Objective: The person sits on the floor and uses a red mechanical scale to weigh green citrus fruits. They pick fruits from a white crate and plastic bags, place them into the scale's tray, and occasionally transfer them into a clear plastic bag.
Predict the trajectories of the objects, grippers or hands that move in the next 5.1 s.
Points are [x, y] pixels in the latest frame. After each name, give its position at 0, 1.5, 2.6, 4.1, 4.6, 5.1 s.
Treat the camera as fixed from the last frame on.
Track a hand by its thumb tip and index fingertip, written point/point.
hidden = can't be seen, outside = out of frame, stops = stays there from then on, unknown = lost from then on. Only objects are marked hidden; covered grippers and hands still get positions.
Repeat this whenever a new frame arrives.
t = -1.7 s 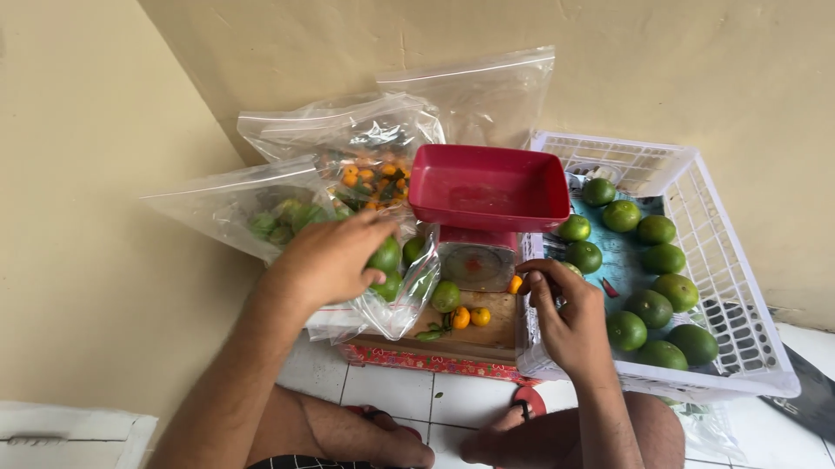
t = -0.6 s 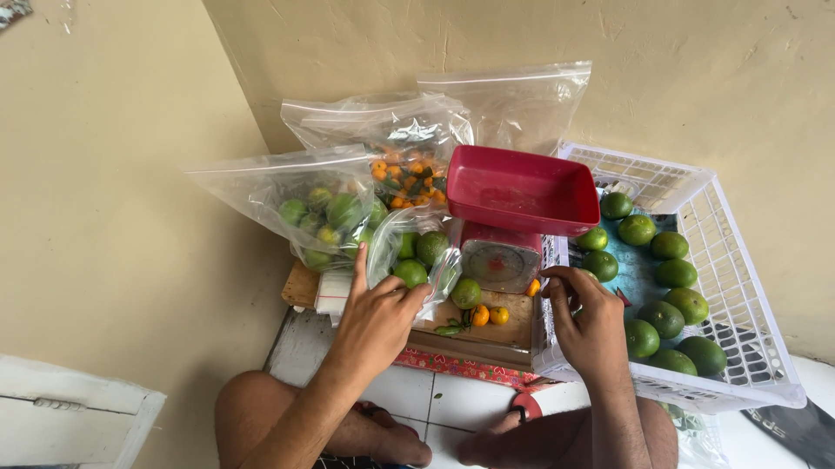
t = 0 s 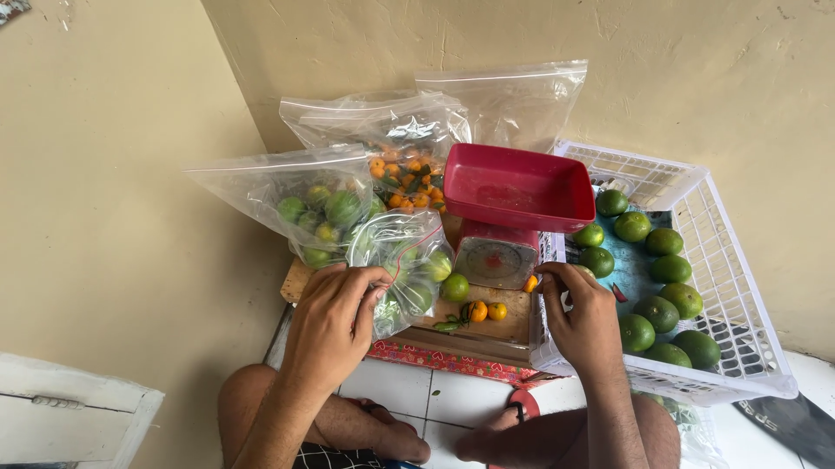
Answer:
small clear bag of green citrus: [398, 267] [408, 257] [411, 262] [444, 260] stops
left hand: [373, 292]/[386, 281] [416, 293]/[403, 269] [417, 307]/[420, 324] [608, 309]/[616, 288] [584, 331]/[594, 303] [582, 322]/[597, 295]
right hand: [548, 278]/[537, 274] [407, 258]/[409, 239] [427, 311]/[403, 278] [719, 298]/[710, 292] [697, 302]/[694, 301] [656, 332]/[652, 302]

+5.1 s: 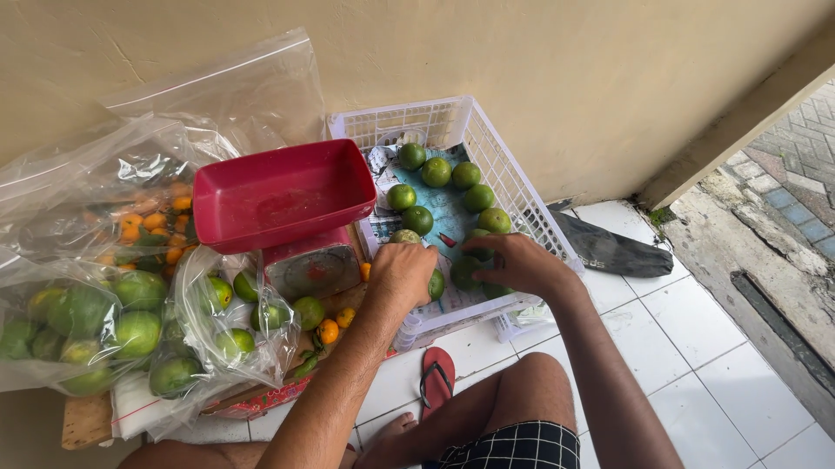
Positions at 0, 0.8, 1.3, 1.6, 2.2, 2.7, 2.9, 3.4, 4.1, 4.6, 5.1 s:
pale mottled citrus: [406, 242] [399, 243] [436, 247] [345, 168] [314, 185] [300, 176] [300, 176] [300, 176] [328, 168] [323, 170] [313, 176]
bright green citrus: [467, 272] [482, 230] [483, 225] [480, 225] [476, 223] [338, 196] [320, 200] [327, 202] [317, 197] [304, 198] [268, 190]
left hand: [423, 293]/[426, 260] [411, 253]/[410, 236] [433, 267]/[437, 228] [351, 207]/[342, 150] [289, 206]/[288, 175] [275, 208]/[275, 191] [273, 205]/[279, 188] [291, 193]/[296, 168] [339, 193]/[342, 165] [330, 189]/[333, 165] [417, 217]/[426, 200]
right hand: [476, 278]/[465, 250] [478, 254]/[476, 208] [478, 250]/[479, 203] [478, 253]/[477, 203] [471, 249]/[473, 202] [331, 201]/[337, 181] [332, 201]/[331, 182] [478, 244]/[476, 236] stops

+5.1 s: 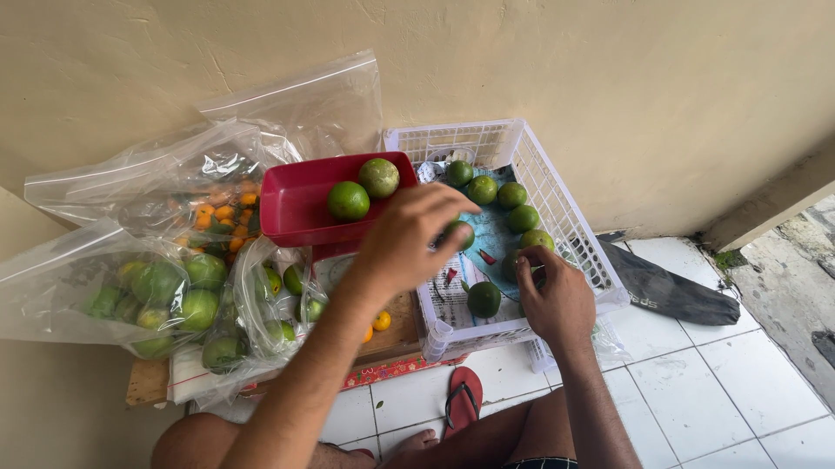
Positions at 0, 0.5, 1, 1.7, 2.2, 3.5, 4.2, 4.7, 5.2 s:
large dark green citrus: [559, 285] [559, 285] [559, 285] [560, 281] [552, 279] [486, 251] [286, 184] [291, 190] hidden
round green citrus: [541, 305] [541, 305] [541, 305] [541, 305] [541, 305] [503, 311] [500, 311] [502, 307] [500, 284]
left hand: [466, 226]/[476, 211] [478, 296]/[475, 276] [496, 314]/[487, 282] [486, 278]/[488, 277] [488, 302]/[476, 288] [496, 281]/[486, 217] [284, 208]/[287, 163] [285, 204]/[282, 177] [336, 206]/[336, 173]
right hand: [522, 260]/[521, 257] [537, 260]/[529, 253] [553, 278]/[550, 258] [548, 283]/[547, 253] [544, 283]/[549, 257] [489, 310]/[499, 297] [485, 310]/[494, 292] [486, 309]/[495, 289] [484, 294]/[491, 258]

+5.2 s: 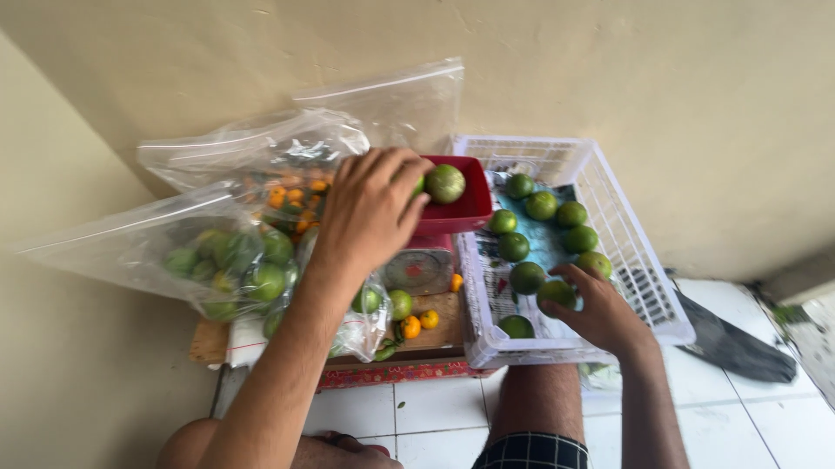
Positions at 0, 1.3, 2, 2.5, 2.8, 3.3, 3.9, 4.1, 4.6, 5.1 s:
small yellow-green citrus: [504, 223] [502, 222] [563, 225] [469, 202] [469, 202] [419, 207] stops
round green citrus: [556, 298] [576, 327] stops
left hand: [419, 197]/[426, 166] [499, 231]/[507, 218] [569, 243]/[573, 210] [471, 206]/[481, 182] [467, 204]/[480, 183] [543, 271]/[551, 252] [507, 255]/[517, 244] [503, 261]/[512, 255] [502, 264]/[504, 267] [503, 264]/[504, 265]
right hand: [541, 305]/[550, 271] [555, 301]/[565, 303] [562, 293]/[570, 296] [562, 293]/[569, 297] [561, 293]/[568, 296] [579, 288]/[578, 283] [636, 281]/[619, 263] [654, 292]/[643, 261] [635, 283]/[617, 269] [630, 283]/[611, 271]

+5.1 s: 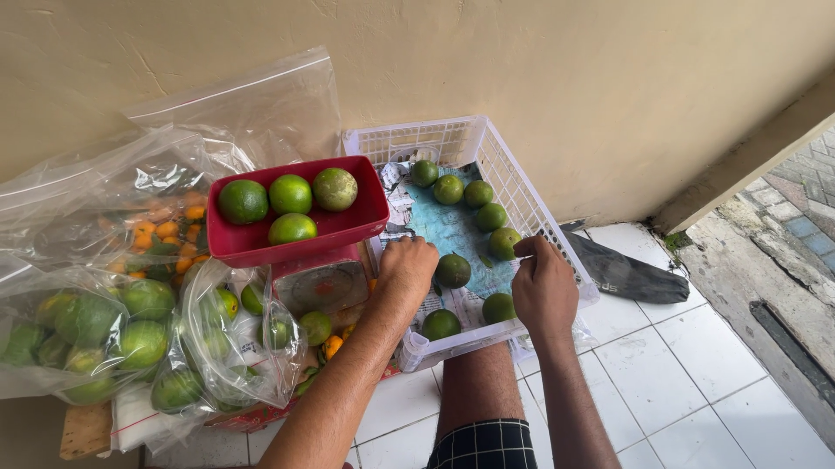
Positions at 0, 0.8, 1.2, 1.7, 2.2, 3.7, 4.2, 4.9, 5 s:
medium green citrus: hidden [439, 251] [453, 234] [371, 219] [252, 227] [256, 228] stops
left hand: [418, 260]/[421, 261] [437, 265]/[433, 245] [453, 254]/[450, 219] [377, 241]/[362, 185] [256, 236]/[244, 203] [259, 237]/[241, 220] [256, 241]/[245, 211] [468, 282]/[472, 257] [464, 280]/[466, 251]
right hand: [533, 261]/[515, 252] [529, 262]/[511, 254] [526, 264]/[509, 256] [518, 266]/[503, 257] [521, 269]/[501, 257] [519, 267]/[501, 257] stops

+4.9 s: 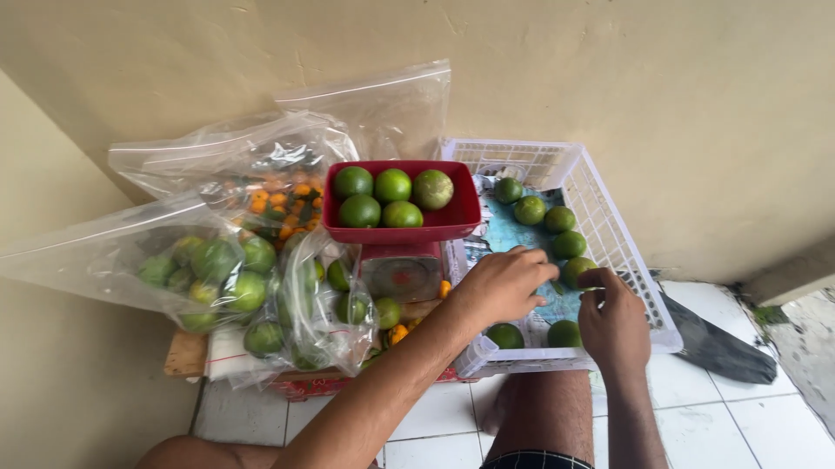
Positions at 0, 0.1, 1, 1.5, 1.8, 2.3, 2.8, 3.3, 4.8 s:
dull dark green citrus: [520, 287] [520, 287] [513, 306] [508, 305] [527, 292] [516, 286] [542, 291] [578, 272] [446, 216]
left hand: [541, 302]/[549, 279] [533, 301]/[540, 272] [504, 310]/[524, 281] [516, 318]/[516, 284] [535, 309]/[534, 275] [515, 305]/[526, 261] [574, 270]/[525, 269] [509, 329]/[509, 309] [354, 371]/[360, 354]
right hand: [593, 291]/[578, 281] [592, 293]/[578, 281] [605, 296]/[586, 281] [605, 297]/[587, 283] [597, 296]/[583, 284] [555, 320]/[563, 302] [536, 314]/[546, 262] [566, 294]/[573, 265] [508, 296]/[511, 280]

